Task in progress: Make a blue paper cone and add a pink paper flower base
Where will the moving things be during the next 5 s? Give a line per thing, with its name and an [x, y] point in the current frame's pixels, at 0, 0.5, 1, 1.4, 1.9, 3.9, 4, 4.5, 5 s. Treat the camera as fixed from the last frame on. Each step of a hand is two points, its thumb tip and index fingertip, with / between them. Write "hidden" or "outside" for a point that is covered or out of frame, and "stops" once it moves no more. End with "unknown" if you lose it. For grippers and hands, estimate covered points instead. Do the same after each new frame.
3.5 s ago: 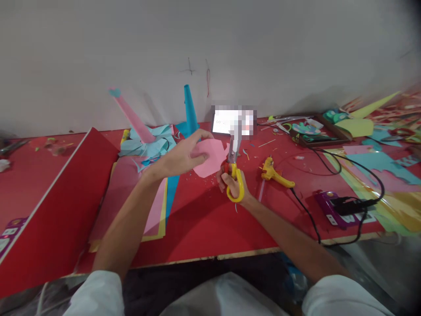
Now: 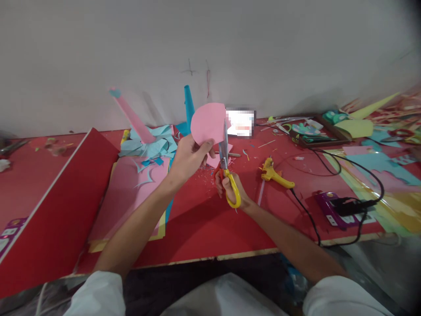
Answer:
pink paper flower cutout: [209, 123] [204, 128] [205, 129] [205, 129] [209, 133] hidden hidden hidden [201, 173]
left hand: [215, 137]/[209, 151] [207, 133]/[192, 135] [209, 133]/[196, 135] [211, 134]/[200, 135] [214, 139]/[202, 137] unknown
right hand: [224, 179]/[219, 183] [223, 181]/[218, 185] [225, 179]/[219, 186] [226, 179]/[221, 186] [227, 177]/[222, 187] [224, 178]/[215, 182] [222, 179]/[215, 183] [221, 179]/[216, 185] [214, 177]/[217, 179]

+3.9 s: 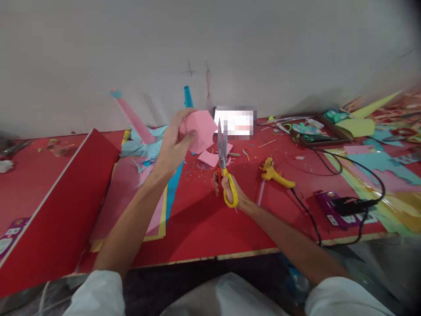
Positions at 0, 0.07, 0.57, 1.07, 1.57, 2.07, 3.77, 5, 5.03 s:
pink paper flower cutout: hidden hidden hidden [201, 172] [214, 161] [222, 155] [194, 118] [201, 120] [201, 120]
scissors with yellow and red handles: [223, 168] [222, 169] [222, 169] [230, 167] [246, 162] [243, 164] [232, 165] [222, 170] [222, 170]
right hand: [224, 178]/[215, 182] [222, 179]/[215, 183] [221, 179]/[216, 185] [213, 177]/[216, 178] [223, 169]/[227, 170] [222, 169]/[225, 175] [222, 169]/[222, 179] [218, 180]/[215, 183] [218, 180]/[215, 184]

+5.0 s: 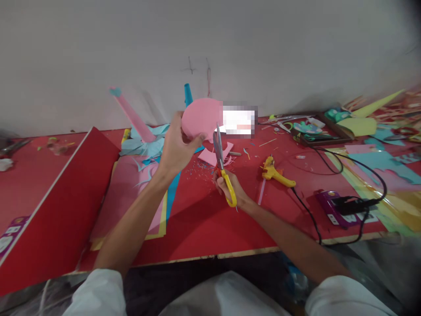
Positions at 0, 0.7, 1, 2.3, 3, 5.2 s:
pink paper flower cutout: [202, 118] [206, 124] [207, 125] [209, 127] [208, 132] hidden
scissors with yellow and red handles: [222, 169] [222, 169] [223, 169] [224, 167] [225, 168] [233, 163]
left hand: [206, 135]/[191, 117] [212, 139]/[200, 121] [212, 138]/[200, 125] [211, 132]/[202, 129] [210, 137]/[199, 119] unknown
right hand: [219, 179]/[216, 183] [218, 179]/[218, 183] [219, 179]/[218, 184] [221, 178]/[219, 185] [223, 178]/[220, 185] [219, 170]/[222, 177]

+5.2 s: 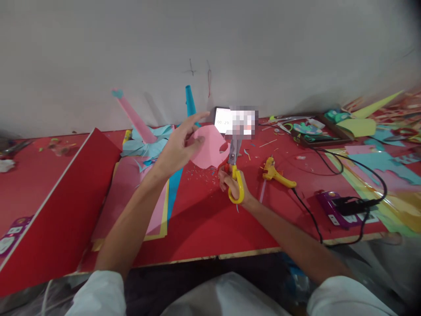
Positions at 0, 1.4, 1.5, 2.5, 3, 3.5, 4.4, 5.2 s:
pink paper flower cutout: hidden [202, 132] [205, 136] [219, 159] [219, 160] [220, 163] [227, 156] [219, 158]
scissors with yellow and red handles: [234, 164] [195, 179] [190, 183] stops
right hand: [220, 170]/[223, 178] [201, 192]/[204, 178] [201, 190]/[203, 179] [231, 157]/[233, 150] [227, 162]/[228, 157] [233, 156]/[231, 162] [242, 158]/[236, 151] [234, 159]/[234, 147]

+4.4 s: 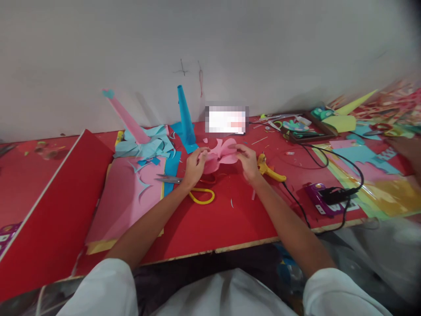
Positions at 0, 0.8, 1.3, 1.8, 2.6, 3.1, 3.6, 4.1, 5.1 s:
pink paper flower cutout: [220, 154] [213, 157] [216, 153] [215, 155] [215, 154] [214, 160] [224, 151] [217, 158] [215, 152]
left hand: [205, 151]/[210, 152] [201, 149]/[192, 142] [206, 152]/[196, 141] [204, 151]/[196, 142] unknown
right hand: [235, 155]/[229, 149] [227, 156]/[227, 145] [229, 150]/[236, 135] [229, 150]/[227, 149] [235, 151]/[226, 151] [225, 154]/[219, 153] [238, 148]/[241, 141] [222, 156]/[222, 150] [217, 160]/[223, 166]

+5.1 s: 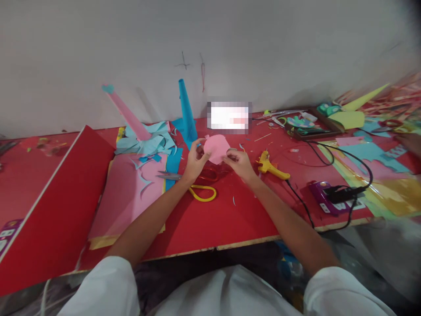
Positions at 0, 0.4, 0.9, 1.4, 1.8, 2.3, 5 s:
pink paper flower cutout: [216, 148] [202, 138] [183, 108] [155, 91] [180, 104] [197, 115] [196, 124]
scissors with yellow and red handles: [184, 178] [184, 178] [198, 182] [211, 164] [217, 163] stops
left hand: [212, 150]/[207, 143] [201, 139]/[197, 145] [181, 113]/[177, 126] [155, 100]/[154, 112] [180, 112]/[169, 112] [201, 126]/[186, 121] [202, 128]/[188, 118]
right hand: [219, 156]/[225, 163] [201, 186]/[199, 177] [219, 181]/[202, 173] [210, 173]/[217, 171] [211, 174]/[210, 172] [212, 174]/[208, 175] [217, 173]/[215, 178]

